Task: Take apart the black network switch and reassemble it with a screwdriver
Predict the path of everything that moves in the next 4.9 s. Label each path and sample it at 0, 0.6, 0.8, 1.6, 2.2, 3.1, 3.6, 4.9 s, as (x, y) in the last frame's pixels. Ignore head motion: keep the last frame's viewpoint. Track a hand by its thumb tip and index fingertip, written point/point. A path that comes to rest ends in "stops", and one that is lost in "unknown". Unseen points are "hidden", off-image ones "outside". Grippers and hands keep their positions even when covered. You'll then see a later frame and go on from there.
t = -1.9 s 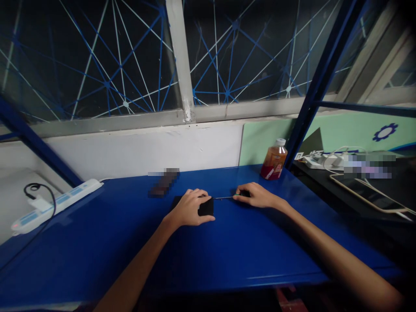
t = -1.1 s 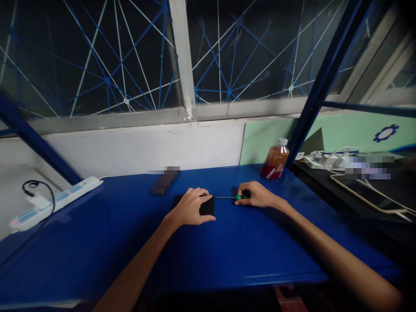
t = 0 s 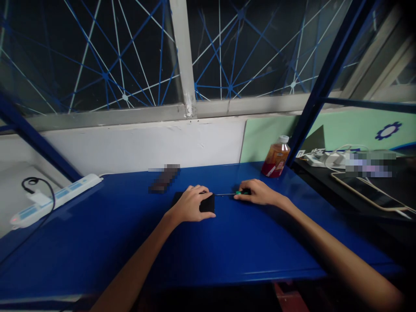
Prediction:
left hand: (216, 216)/(216, 195) (216, 215)/(215, 195) (215, 215)/(215, 196) (216, 224)/(216, 195) (223, 223)/(221, 201) (211, 218)/(215, 198) (211, 210)/(214, 189) (210, 208)/(212, 187)

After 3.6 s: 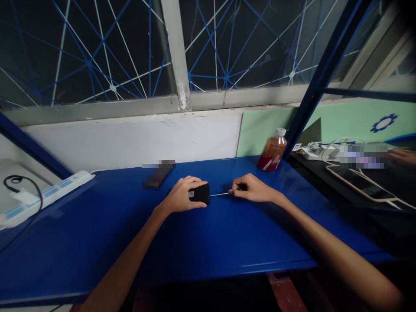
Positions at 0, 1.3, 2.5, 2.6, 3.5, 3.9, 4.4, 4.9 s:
right hand: (231, 192)/(238, 196) (231, 192)/(237, 195) (228, 204)/(233, 195) (227, 198)/(232, 195) (229, 197)/(236, 196) (230, 194)/(231, 194) (229, 199)/(232, 195) (229, 202)/(233, 195)

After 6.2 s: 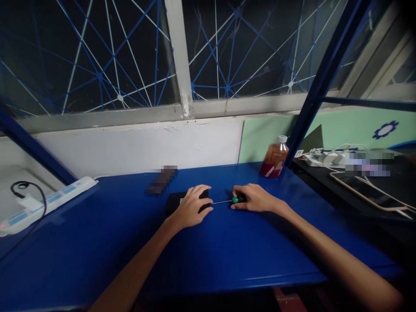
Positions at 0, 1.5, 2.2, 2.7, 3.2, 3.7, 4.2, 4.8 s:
green and black screwdriver: (235, 200) (240, 192) (240, 186) (241, 186) (241, 187) (241, 187) (238, 187) (238, 187)
black switch base with green circuit board: (188, 202) (187, 201) (189, 202) (189, 201) (198, 199) (196, 202) (195, 200) (202, 198)
black metal switch cover: (188, 205) (187, 204) (189, 204) (189, 204) (198, 202) (196, 204) (195, 202) (202, 200)
left hand: (211, 207)/(214, 205) (214, 198)/(217, 199) (212, 212)/(211, 191) (209, 208)/(210, 191) (219, 207)/(219, 194) (207, 213)/(210, 194) (207, 211)/(209, 193) (216, 207)/(216, 192)
right hand: (232, 207)/(238, 199) (237, 194)/(244, 192) (238, 188)/(246, 189) (238, 189)/(246, 188) (238, 190)/(245, 189) (239, 188)/(246, 189) (239, 190)/(240, 186) (238, 191)/(239, 187)

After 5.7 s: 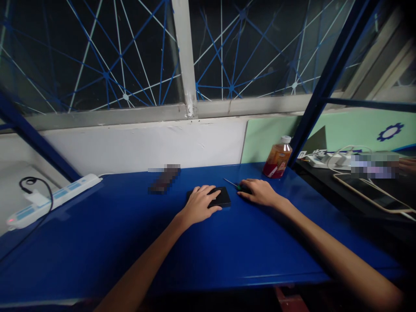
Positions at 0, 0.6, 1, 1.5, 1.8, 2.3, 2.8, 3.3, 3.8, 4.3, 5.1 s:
black switch base with green circuit board: (209, 198) (205, 198) (204, 197) (204, 198) (204, 197) (204, 200) (204, 204) (204, 209) (203, 210) (204, 213) (203, 208)
black metal switch cover: (209, 200) (205, 201) (204, 200) (204, 200) (204, 200) (204, 198) (204, 197) stops
left hand: (222, 207)/(222, 191) (215, 208)/(213, 190) (204, 210)/(202, 194) (205, 212)/(202, 196) (205, 213)/(201, 196) (206, 217)/(202, 198) (205, 216)/(201, 196) (206, 224)/(201, 200) (199, 224)/(196, 202) (198, 231)/(195, 205) (197, 217)/(198, 209)
right hand: (240, 192)/(241, 187) (238, 191)/(242, 187) (236, 189)/(240, 183) (215, 210)/(212, 195) (212, 213)/(212, 196) (213, 214)/(213, 201) (215, 215)/(216, 202) (217, 224)/(217, 208) (218, 224)/(216, 198) (218, 229)/(217, 202) (217, 213)/(214, 202)

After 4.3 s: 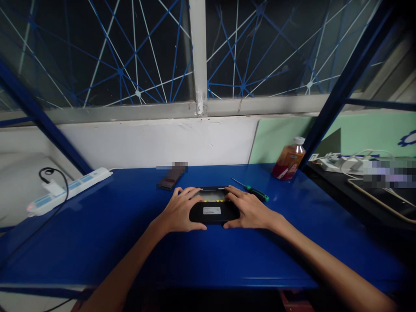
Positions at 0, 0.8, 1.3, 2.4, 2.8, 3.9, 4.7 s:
black switch base with green circuit board: (212, 211) (212, 207) (211, 199) (211, 203) (213, 202) (214, 224) (215, 214)
left hand: (206, 229)/(203, 202) (206, 215)/(207, 207) (203, 199)/(204, 192) (187, 180)/(196, 187) (185, 182)/(196, 192) (195, 190)/(196, 187) (197, 185)/(199, 182)
right hand: (226, 228)/(225, 201) (226, 212)/(223, 201) (226, 200)/(220, 192) (225, 195)/(222, 195) (227, 192)/(225, 197) (226, 211)/(229, 213) (229, 200)/(229, 200)

